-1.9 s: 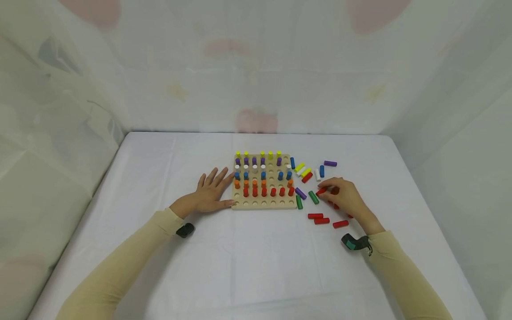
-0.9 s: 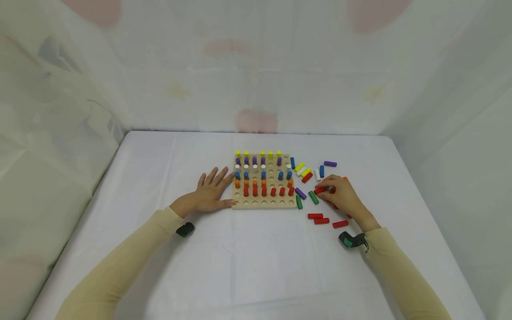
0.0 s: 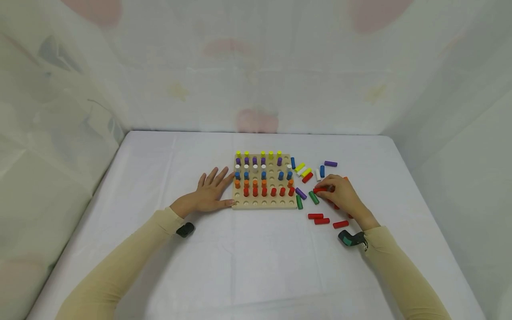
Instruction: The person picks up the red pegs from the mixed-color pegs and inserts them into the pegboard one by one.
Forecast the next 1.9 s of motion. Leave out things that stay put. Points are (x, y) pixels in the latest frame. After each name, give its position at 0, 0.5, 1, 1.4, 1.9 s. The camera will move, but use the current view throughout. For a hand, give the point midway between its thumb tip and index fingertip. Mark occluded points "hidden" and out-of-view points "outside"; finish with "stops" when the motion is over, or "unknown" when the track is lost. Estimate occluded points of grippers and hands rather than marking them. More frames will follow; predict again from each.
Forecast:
red wooden peg: (318, 189) (316, 186) (306, 184) (299, 182) hidden
right hand: (311, 192) (309, 189) (298, 187) (291, 185) unknown

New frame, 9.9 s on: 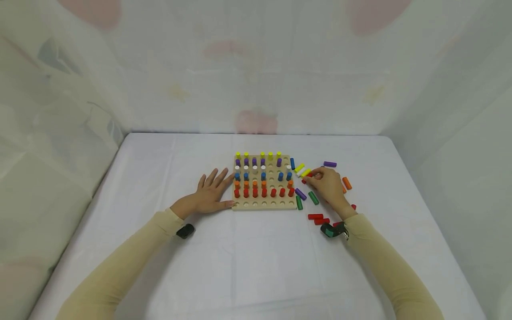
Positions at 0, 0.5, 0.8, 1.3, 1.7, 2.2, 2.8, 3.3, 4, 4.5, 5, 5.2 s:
red wooden peg: (306, 179) (306, 178) (307, 178) (306, 176) (305, 176) (305, 175) (299, 180) (299, 189) (295, 194) stops
right hand: (303, 177) (303, 177) (302, 177) (301, 176) (300, 177) (299, 176) (294, 181) (293, 191) (290, 196) stops

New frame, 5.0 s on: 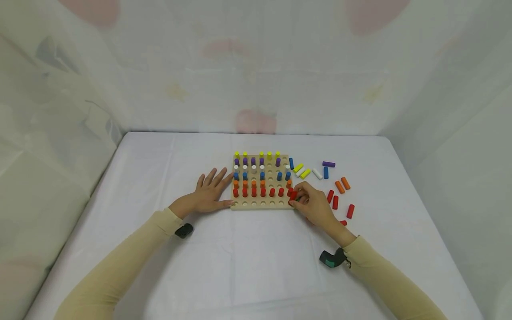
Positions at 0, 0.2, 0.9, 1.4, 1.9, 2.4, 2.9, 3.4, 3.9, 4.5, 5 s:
right hand: (287, 197) (286, 198) (285, 200) (285, 202) (285, 201) (285, 202) (285, 202) (285, 202) (285, 202) (288, 200) (298, 194)

